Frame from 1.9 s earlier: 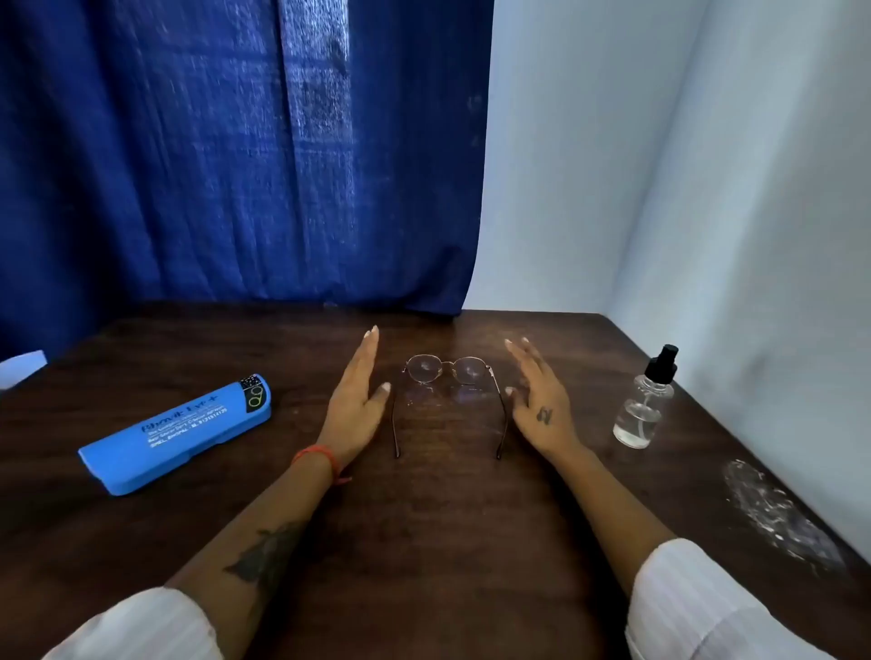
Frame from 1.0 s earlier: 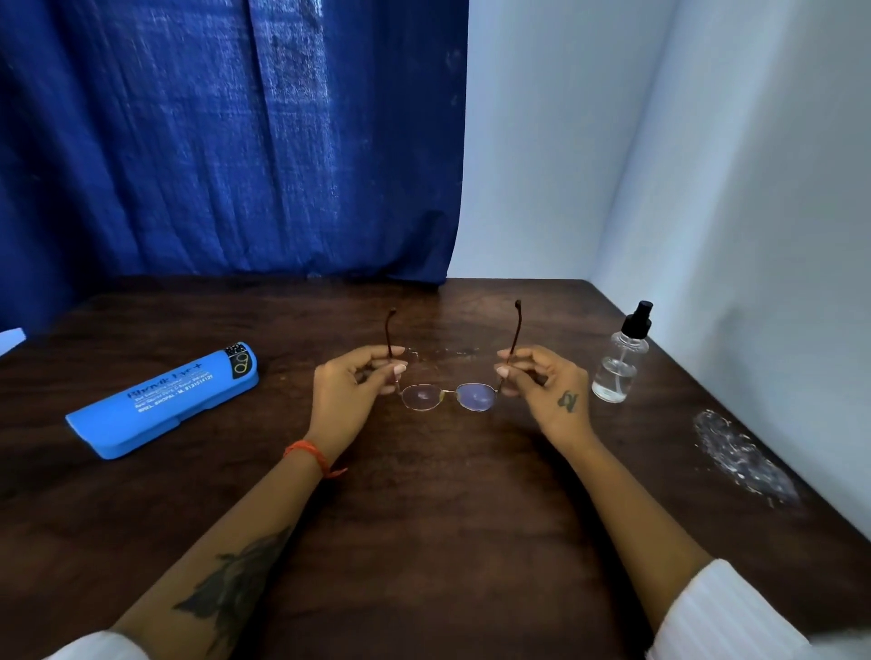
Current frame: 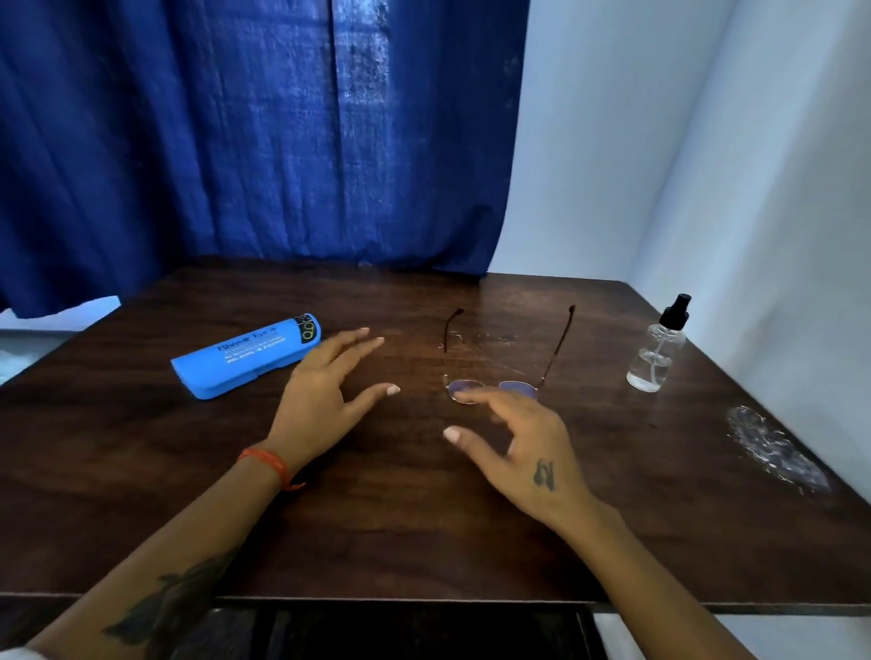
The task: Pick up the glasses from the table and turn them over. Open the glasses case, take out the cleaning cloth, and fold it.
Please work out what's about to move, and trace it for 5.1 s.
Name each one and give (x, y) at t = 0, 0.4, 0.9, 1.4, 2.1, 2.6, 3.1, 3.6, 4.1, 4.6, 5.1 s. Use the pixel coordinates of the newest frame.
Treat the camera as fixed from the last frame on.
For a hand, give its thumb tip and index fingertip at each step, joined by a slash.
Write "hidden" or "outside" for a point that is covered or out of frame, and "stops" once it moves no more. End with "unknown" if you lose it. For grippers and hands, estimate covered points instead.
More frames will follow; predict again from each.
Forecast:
blue glasses case: (249, 355) (249, 355) (241, 359) (296, 386) (312, 384) (305, 377) (305, 379) (317, 385) stops
yellow cleaning cloth: hidden hidden hidden hidden (307, 389) (307, 389) (301, 381) (429, 422) (421, 432) (449, 437) (443, 417)
left hand: (396, 387)/(381, 335) (268, 373)/(215, 302) (253, 377)/(194, 302) (308, 410)/(290, 360) (307, 427)/(273, 328) (311, 423)/(270, 319) (308, 420)/(271, 319) (312, 393)/(316, 354) (413, 384)/(416, 383) (385, 387)/(403, 363) (388, 388)/(392, 390)
right hand: (451, 427)/(455, 393) (264, 362)/(272, 302) (254, 377)/(249, 325) (314, 394)/(321, 359) (304, 350)/(316, 345) (336, 340)/(331, 326) (334, 352)/(331, 351) (427, 376)/(426, 380) (452, 366)/(457, 364) (451, 373)/(443, 372) (471, 358)/(472, 354)

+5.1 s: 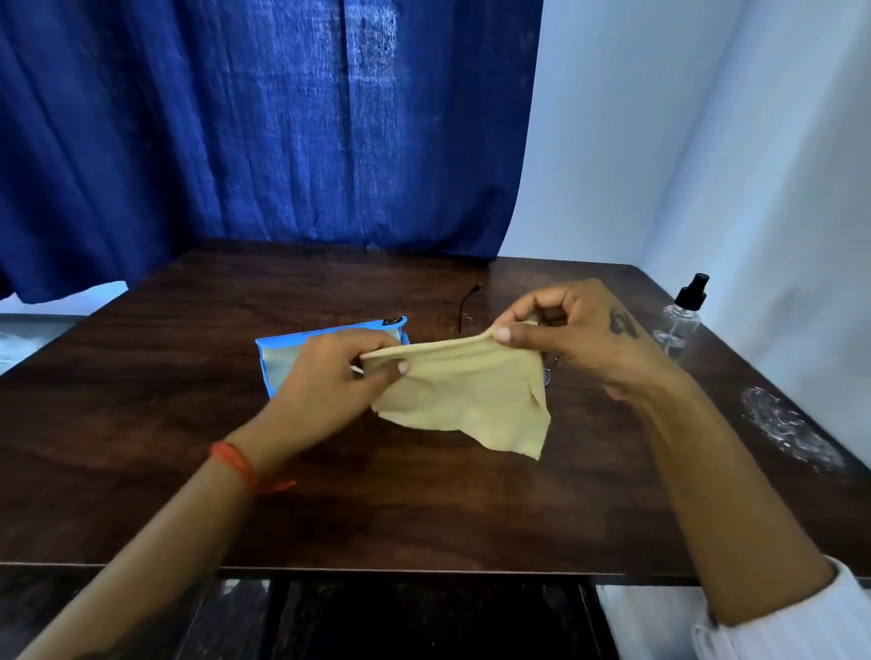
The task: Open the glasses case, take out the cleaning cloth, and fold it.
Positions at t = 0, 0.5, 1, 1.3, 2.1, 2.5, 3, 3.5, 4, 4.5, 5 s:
yellow cleaning cloth: (463, 392) (422, 404) (419, 434) (418, 444) (419, 442) (442, 417) (440, 437) (441, 456) (441, 445) (445, 451) (451, 442)
left hand: (405, 364)/(409, 367) (380, 416)/(398, 393) (349, 414)/(345, 457) (352, 424)/(336, 422) (392, 438)/(389, 428) (466, 388)/(472, 355) (406, 397)/(413, 392) (423, 426)/(420, 399) (400, 413)/(416, 412) (426, 435)/(427, 405) (410, 445)/(433, 446)
right hand: (490, 333)/(491, 329) (519, 378)/(499, 381) (465, 401)/(457, 397) (463, 398)/(476, 394) (467, 420)/(478, 429) (461, 384)/(457, 361) (459, 383)/(448, 370) (436, 394)/(448, 418) (457, 412)/(446, 411) (453, 421)/(451, 390) (493, 440)/(466, 435)

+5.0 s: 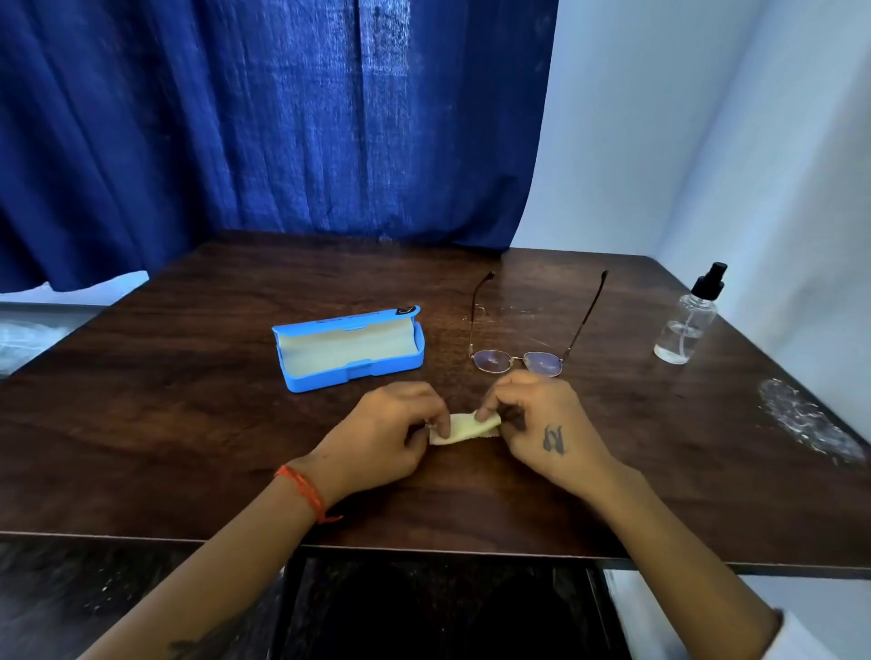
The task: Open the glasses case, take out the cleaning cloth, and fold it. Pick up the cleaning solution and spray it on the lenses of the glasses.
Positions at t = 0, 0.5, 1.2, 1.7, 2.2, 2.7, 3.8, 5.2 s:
wire-frame eyeglasses: (517, 359) (517, 359) (534, 344) (536, 339) (540, 324) (530, 311) (539, 315) (535, 317)
clear spray bottle with black nozzle: (687, 318) (687, 318) (687, 318) (685, 307) (634, 374) (548, 346) (592, 358) (666, 347)
left hand: (424, 430)/(446, 432) (459, 425)/(468, 392) (477, 350)/(479, 304) (486, 354)/(487, 343) (493, 336)/(496, 328) (488, 321)/(491, 311) stops
right hand: (505, 427)/(479, 422) (494, 435)/(476, 415) (664, 302)/(742, 250) (675, 300)/(758, 244) (605, 359)/(666, 277) (533, 357)/(536, 285) (576, 355)/(585, 287) (659, 317)/(720, 305)

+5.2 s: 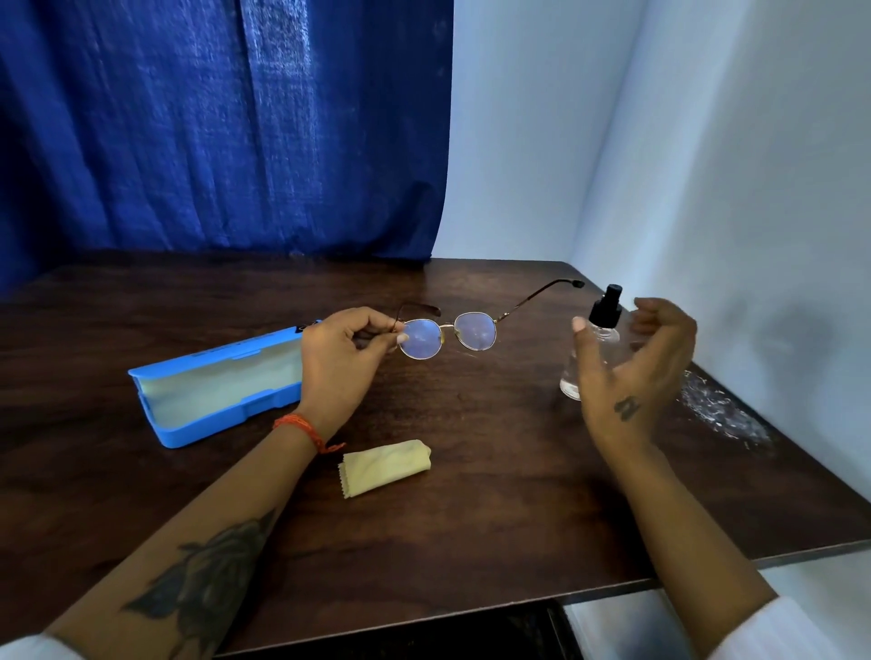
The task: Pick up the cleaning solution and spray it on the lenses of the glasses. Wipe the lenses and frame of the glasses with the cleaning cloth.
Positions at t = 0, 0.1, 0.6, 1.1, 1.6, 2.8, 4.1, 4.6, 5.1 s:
yellow cleaning cloth: (385, 467) (385, 467) (384, 465) (437, 317) (418, 345) (420, 343) (415, 345) (415, 342) (409, 349)
left hand: (401, 333)/(402, 325) (401, 333)/(403, 325) (403, 335)/(403, 328) (405, 334)/(405, 325) (393, 331)/(398, 322) (395, 336)/(398, 329) (402, 330)/(407, 316) (393, 329)/(398, 316) (387, 320)/(389, 306)
right hand: (580, 318)/(635, 302) (528, 337)/(552, 317) (382, 460)/(372, 451) (455, 320)/(443, 298) (432, 370)/(419, 347) (433, 363)/(423, 351) (428, 356)/(413, 337) (410, 358)/(433, 339) (430, 344)/(412, 338)

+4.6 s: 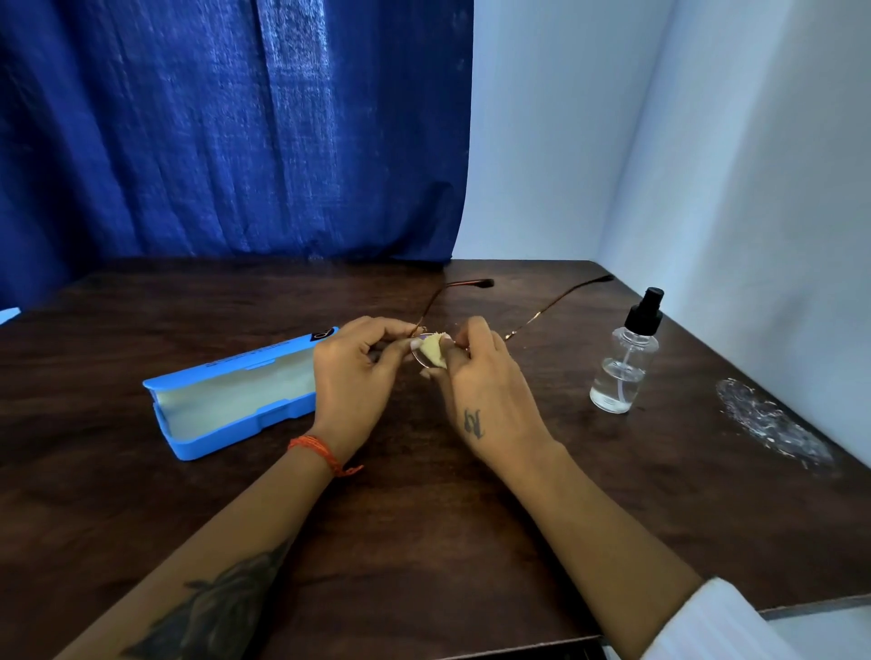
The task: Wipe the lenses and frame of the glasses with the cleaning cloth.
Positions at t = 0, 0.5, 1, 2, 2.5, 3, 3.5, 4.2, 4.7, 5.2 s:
wire-frame eyeglasses: (460, 340) (454, 333) (453, 325) (443, 327) stops
yellow cleaning cloth: (434, 350) (428, 358) (521, 321) (516, 320) (484, 334) (476, 324) (475, 330) (470, 324) (474, 327) (474, 334)
left hand: (411, 337)/(415, 323) (404, 327)/(406, 313) (399, 321)/(400, 307) (446, 325)/(447, 319) (447, 327)/(446, 318) (446, 328)/(447, 319) (440, 329)/(440, 317) stops
right hand: (429, 367)/(453, 346) (449, 353)/(431, 346) (505, 306)/(501, 303) (508, 307)/(503, 302) (489, 338)/(487, 321) (494, 336)/(480, 324) (488, 344)/(475, 335) (488, 344)/(477, 325) (489, 345)/(479, 330) (487, 351)/(474, 338)

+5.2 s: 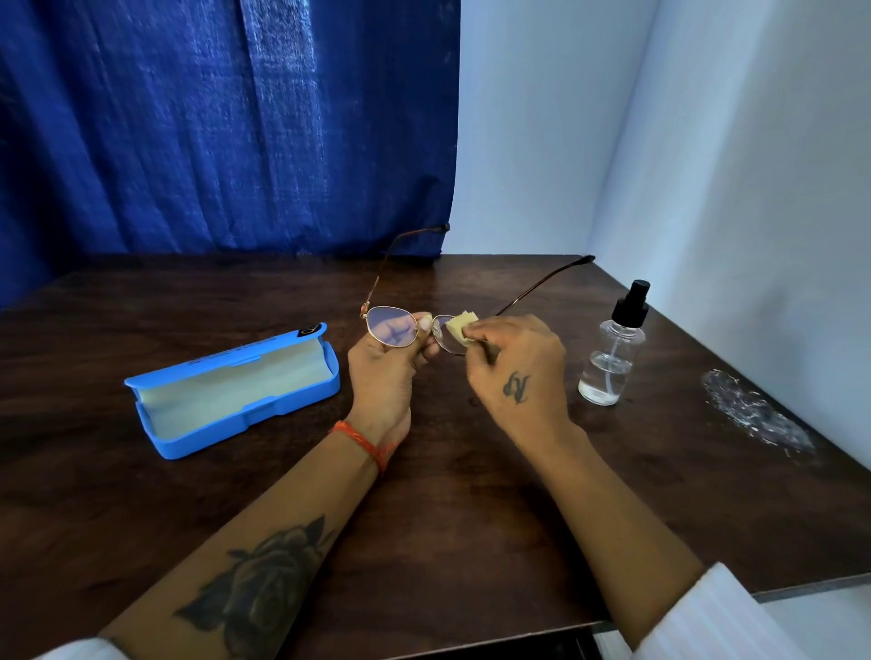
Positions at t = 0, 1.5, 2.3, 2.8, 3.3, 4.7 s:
wire-frame eyeglasses: (426, 324) (420, 321) (438, 301) (438, 307) stops
yellow cleaning cloth: (463, 328) (446, 341) (512, 297) (465, 326) (457, 332) (479, 313)
left hand: (427, 322)/(430, 312) (424, 320)/(427, 311) (437, 304)/(438, 304) (441, 311)/(445, 316) stops
right hand: (476, 345)/(463, 332) (458, 356)/(444, 349) (503, 290)/(504, 270) (480, 339)/(471, 329) (469, 349)/(464, 346) (494, 329)/(480, 315)

